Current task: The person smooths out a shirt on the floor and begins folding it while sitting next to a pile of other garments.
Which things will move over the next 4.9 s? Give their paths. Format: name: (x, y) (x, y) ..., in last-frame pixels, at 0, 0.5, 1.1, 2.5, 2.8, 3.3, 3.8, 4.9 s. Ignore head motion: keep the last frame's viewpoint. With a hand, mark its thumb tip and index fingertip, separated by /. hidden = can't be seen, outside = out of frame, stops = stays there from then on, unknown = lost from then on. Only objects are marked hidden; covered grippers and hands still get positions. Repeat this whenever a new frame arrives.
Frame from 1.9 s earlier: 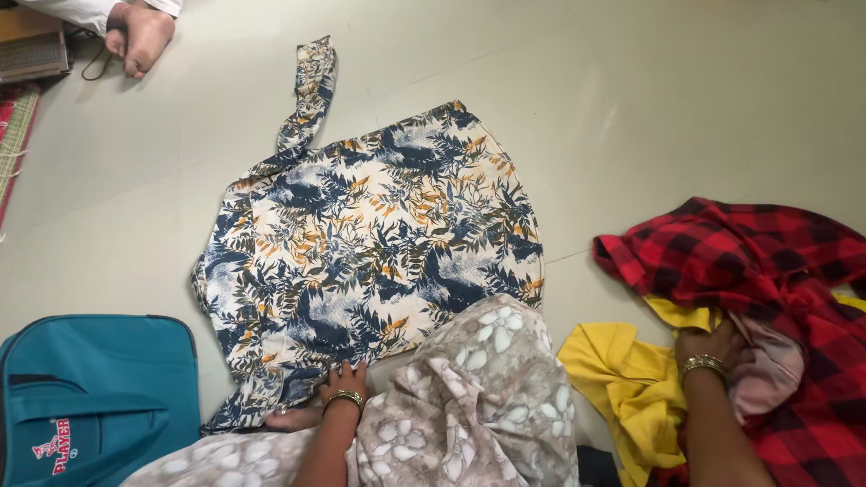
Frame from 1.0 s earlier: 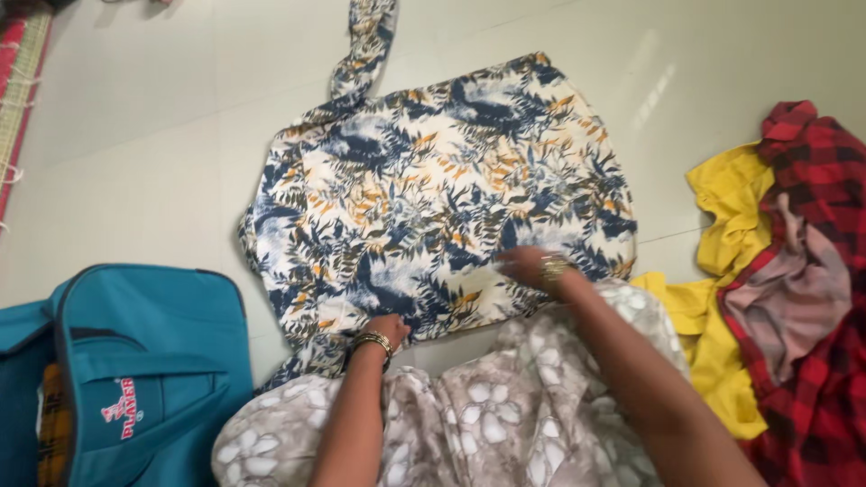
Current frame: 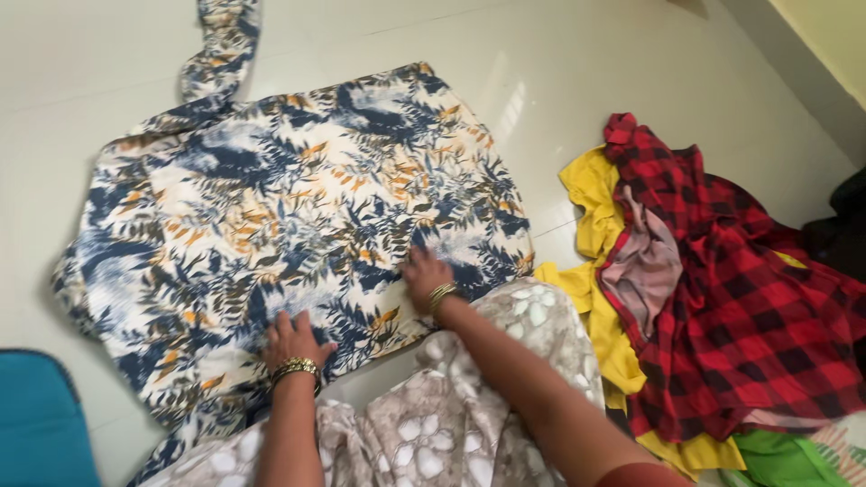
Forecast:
leaf-print shirt: (298, 237) (336, 234) (343, 230) (314, 221) (318, 219) (322, 230) (329, 236) (342, 242)
left hand: (335, 348)/(303, 316) (309, 333)/(242, 338) (277, 323)/(199, 349) (256, 307)/(174, 334) (262, 316)/(181, 332) (277, 326)/(208, 327) (367, 354)/(352, 354) (379, 380)/(364, 373)
right hand: (409, 288)/(407, 262) (507, 242)/(543, 253) (499, 220)/(531, 222) (470, 195)/(496, 187) (473, 197)/(500, 188) (471, 224)/(491, 205) (485, 275)/(487, 269) (523, 294)/(534, 292)

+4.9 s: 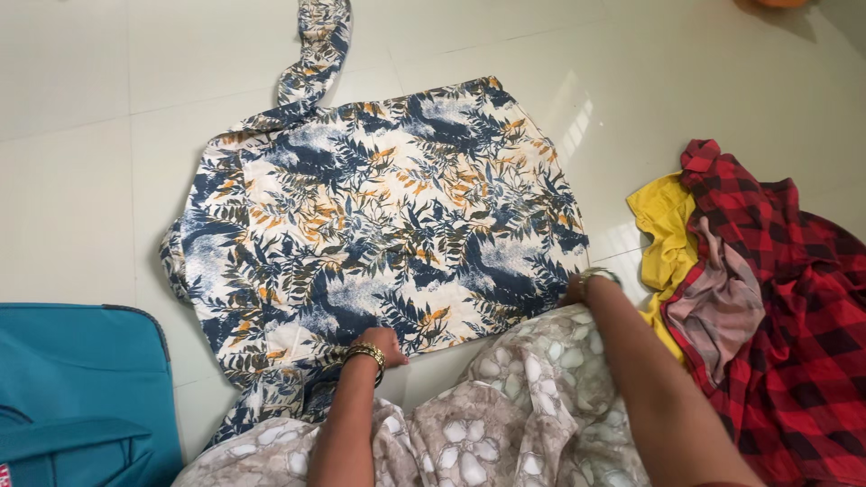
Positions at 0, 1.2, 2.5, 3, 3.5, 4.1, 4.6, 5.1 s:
leaf-print shirt: (386, 230) (393, 205) (356, 199) (375, 211) stops
left hand: (407, 363)/(394, 355) (293, 276)/(250, 277) (322, 226)/(295, 212) (288, 287)/(249, 285) (391, 308)/(363, 280) (358, 307)/(318, 290) (360, 302)/(342, 279) (355, 292)/(337, 270)
right hand: (561, 299)/(572, 300) (421, 310)/(411, 280) (411, 303)/(398, 277) (418, 301)/(406, 274) (420, 331)/(413, 300) (463, 281)/(467, 260) (341, 282)/(337, 260) (417, 187)/(424, 167)

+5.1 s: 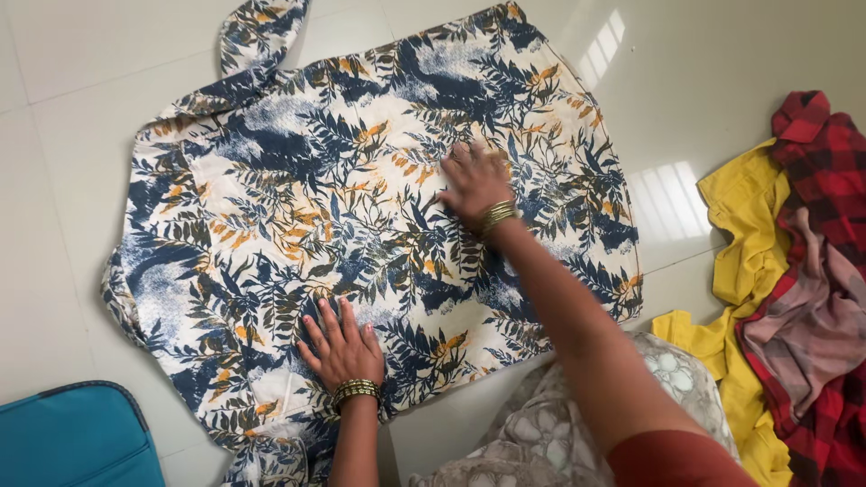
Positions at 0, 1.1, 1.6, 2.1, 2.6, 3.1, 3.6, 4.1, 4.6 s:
leaf-print shirt: (379, 223) (379, 223) (379, 223) (379, 223) (379, 223) (386, 231) (392, 225) (396, 230) (402, 228)
left hand: (366, 325)/(341, 298) (371, 323)/(342, 298) (389, 312)/(383, 312) (367, 360)/(358, 377) (369, 362)/(343, 345) (387, 367)/(320, 326) stops
right hand: (438, 190)/(445, 159) (487, 258)/(502, 224) (476, 298)/(471, 287) (580, 311)/(590, 305) (560, 277)/(570, 238) (601, 231)/(630, 214) (614, 212)/(624, 205) (592, 220)/(577, 206) (617, 201)/(641, 177)

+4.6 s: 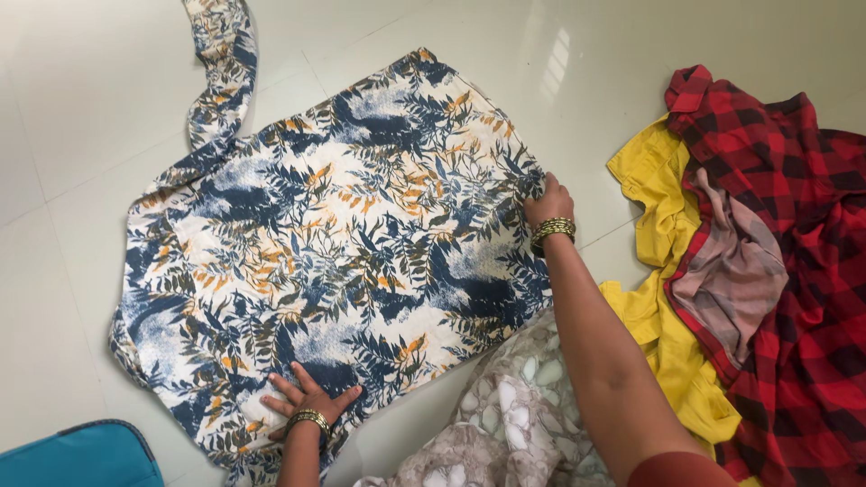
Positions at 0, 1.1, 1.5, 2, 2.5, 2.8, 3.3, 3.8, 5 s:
left hand: (362, 391)/(294, 363) (349, 412)/(278, 379) (349, 409)/(276, 378) (347, 408)/(275, 379) (346, 413)/(278, 382) (349, 402)/(281, 374) (313, 366)/(274, 365) (238, 343)/(198, 340) (252, 345)/(214, 345)
right hand: (532, 199)/(548, 175) (477, 162)/(477, 156) (486, 155)/(471, 137) (436, 173)/(433, 163) (457, 137)/(477, 109) (390, 242)/(394, 210) (466, 253)/(484, 223) (443, 218)/(464, 187) (392, 249)/(399, 221)

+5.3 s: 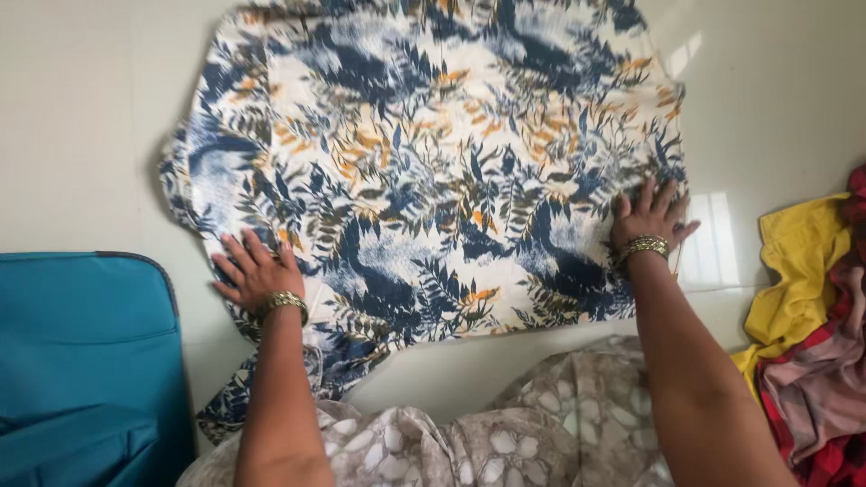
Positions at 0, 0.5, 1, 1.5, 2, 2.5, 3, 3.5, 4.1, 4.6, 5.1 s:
leaf-print shirt: (440, 162) (440, 162) (440, 162) (440, 162) (447, 178) (461, 168) stops
left hand: (287, 243)/(244, 225) (455, 295)/(432, 258) (368, 316)/(302, 306) (421, 327)/(408, 318) (373, 334)/(357, 328) (445, 305)/(421, 267) (420, 215)/(393, 178) (350, 213)/(325, 177) (317, 255)/(286, 220) (259, 265)/(237, 229) (274, 335)/(250, 315)
right hand: (616, 195)/(645, 174) (465, 298)/(473, 259) (572, 285)/(611, 260) (507, 327)/(513, 317) (645, 285)/(650, 278) (539, 287)/(546, 248) (534, 283)/(537, 245) (533, 274)/(536, 238) (535, 270)/(537, 234) (535, 268)/(538, 232) (544, 274)/(548, 237)

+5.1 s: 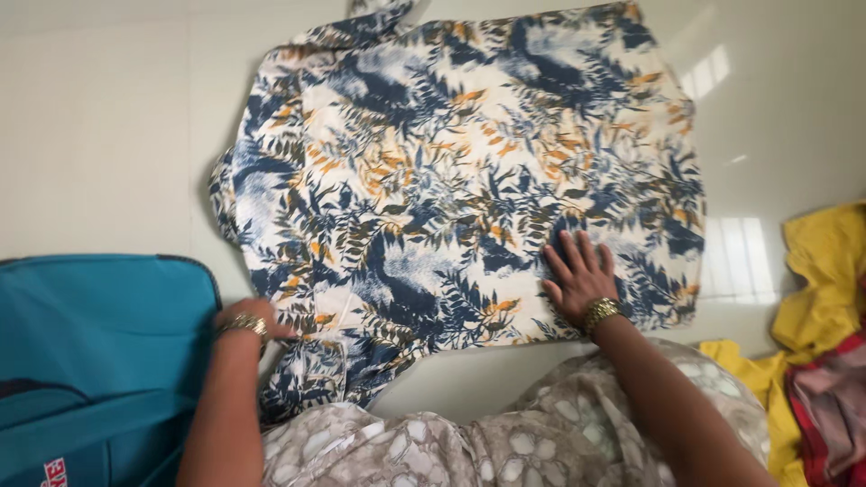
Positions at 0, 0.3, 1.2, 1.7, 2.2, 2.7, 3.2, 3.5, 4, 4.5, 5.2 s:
leaf-print shirt: (467, 189) (467, 189) (467, 189) (467, 189) (467, 189) (467, 189) (467, 189) (467, 189) (491, 197) (491, 209) (482, 161)
left hand: (291, 339)/(270, 321) (344, 288)/(340, 287) (420, 268)/(389, 236) (420, 269)/(396, 240) (417, 268)/(395, 236) (416, 273)/(395, 241) (372, 308)/(329, 275) (342, 385)/(298, 344) (350, 369)/(317, 339) (346, 396)/(327, 380) (296, 208)/(291, 210)
right hand: (546, 279)/(549, 244) (512, 281)/(519, 261) (501, 272)/(516, 248) (410, 210)/(409, 177) (594, 159)/(613, 133) (484, 262)/(487, 232) (593, 282)/(620, 245) (654, 298)/(690, 288) (661, 300)/(685, 304) (689, 293)/(700, 299) (675, 219)/(675, 215)

